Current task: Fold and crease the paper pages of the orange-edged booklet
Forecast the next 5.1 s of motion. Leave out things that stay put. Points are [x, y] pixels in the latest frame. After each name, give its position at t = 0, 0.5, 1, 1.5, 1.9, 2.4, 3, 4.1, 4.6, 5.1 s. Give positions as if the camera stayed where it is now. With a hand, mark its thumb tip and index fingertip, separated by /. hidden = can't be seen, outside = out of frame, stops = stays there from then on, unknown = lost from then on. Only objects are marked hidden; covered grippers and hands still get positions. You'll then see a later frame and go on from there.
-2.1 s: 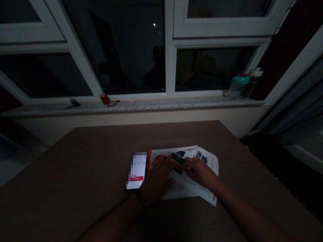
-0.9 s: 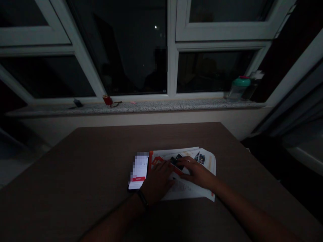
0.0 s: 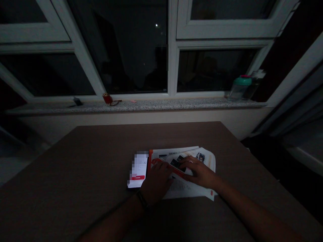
left hand: [171, 179]/[175, 171] [170, 179]/[175, 171] [173, 181]/[177, 168] [173, 182]/[177, 169] [176, 187]/[180, 172] [174, 186]/[178, 171] [175, 186]/[180, 172] [176, 188]/[177, 172] [174, 188]/[174, 172] [172, 187]/[173, 172]

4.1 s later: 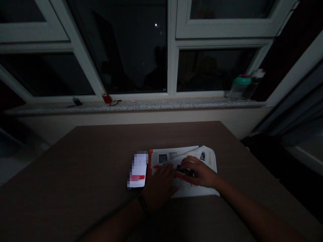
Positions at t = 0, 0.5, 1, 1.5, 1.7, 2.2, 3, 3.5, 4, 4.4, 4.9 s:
left hand: [176, 188]/[177, 172] [174, 188]/[174, 172] [172, 187]/[173, 172] [173, 188]/[172, 172] [173, 189]/[172, 172] [173, 189]/[172, 173] stops

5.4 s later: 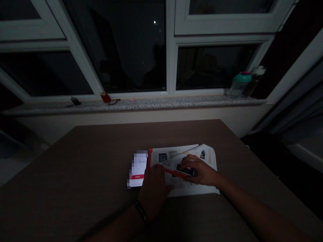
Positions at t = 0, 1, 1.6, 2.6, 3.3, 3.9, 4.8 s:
left hand: [170, 185]/[166, 169] [172, 187]/[168, 170] [174, 189]/[170, 170] [175, 194]/[169, 171] [172, 188]/[169, 171] [175, 190]/[167, 172] [171, 180]/[172, 173]
right hand: [186, 180]/[181, 171] [186, 178]/[181, 171] [185, 179]/[179, 174] [184, 179]/[178, 176] stops

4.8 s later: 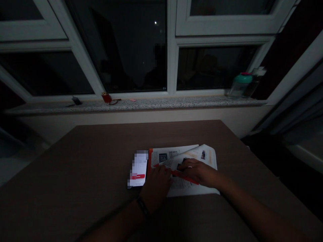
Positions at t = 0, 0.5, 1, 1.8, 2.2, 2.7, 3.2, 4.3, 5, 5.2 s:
left hand: [171, 179]/[172, 173] [170, 179]/[172, 173] [171, 180]/[172, 172] [171, 182]/[171, 171] [172, 184]/[174, 171] [172, 184]/[173, 171] [172, 183]/[173, 171] [173, 185]/[171, 170] [172, 188]/[170, 169] [172, 189]/[170, 169]
right hand: [185, 178]/[178, 177] [188, 181]/[181, 180] [190, 183]/[181, 180] [187, 181]/[181, 179] [195, 184]/[185, 178] [196, 185]/[185, 179] [195, 182]/[186, 180] [186, 179]/[184, 177] stops

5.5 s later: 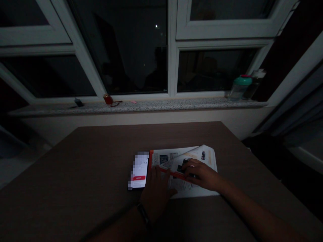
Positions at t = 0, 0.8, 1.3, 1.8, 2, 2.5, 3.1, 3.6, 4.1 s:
left hand: [173, 192]/[170, 171] [174, 191]/[171, 170] [177, 190]/[173, 173] [175, 186]/[173, 172] [173, 185]/[172, 174] [168, 173]/[170, 173] [169, 174]/[172, 169] [173, 175]/[173, 168] [178, 179]/[175, 166]

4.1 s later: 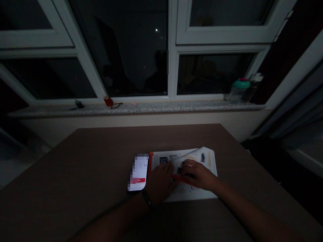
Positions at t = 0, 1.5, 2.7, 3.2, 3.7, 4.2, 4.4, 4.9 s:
folded orange-edged printed page: [192, 171] [193, 172] [193, 172] [191, 175] [187, 178] [180, 180] [176, 182] [170, 185]
left hand: [178, 181]/[175, 168] [175, 176]/[178, 169] [179, 181]/[178, 168] [176, 177]/[177, 169] [176, 175]/[175, 164] [174, 171]/[173, 162] [173, 169]/[173, 161] [176, 172]/[178, 165]
right hand: [184, 177]/[183, 177] [184, 179]/[183, 179] [184, 179]/[183, 179] [186, 173]/[182, 172] [191, 161]/[188, 161] [191, 161]/[192, 167] [188, 166]/[189, 172] [185, 169]/[183, 168]

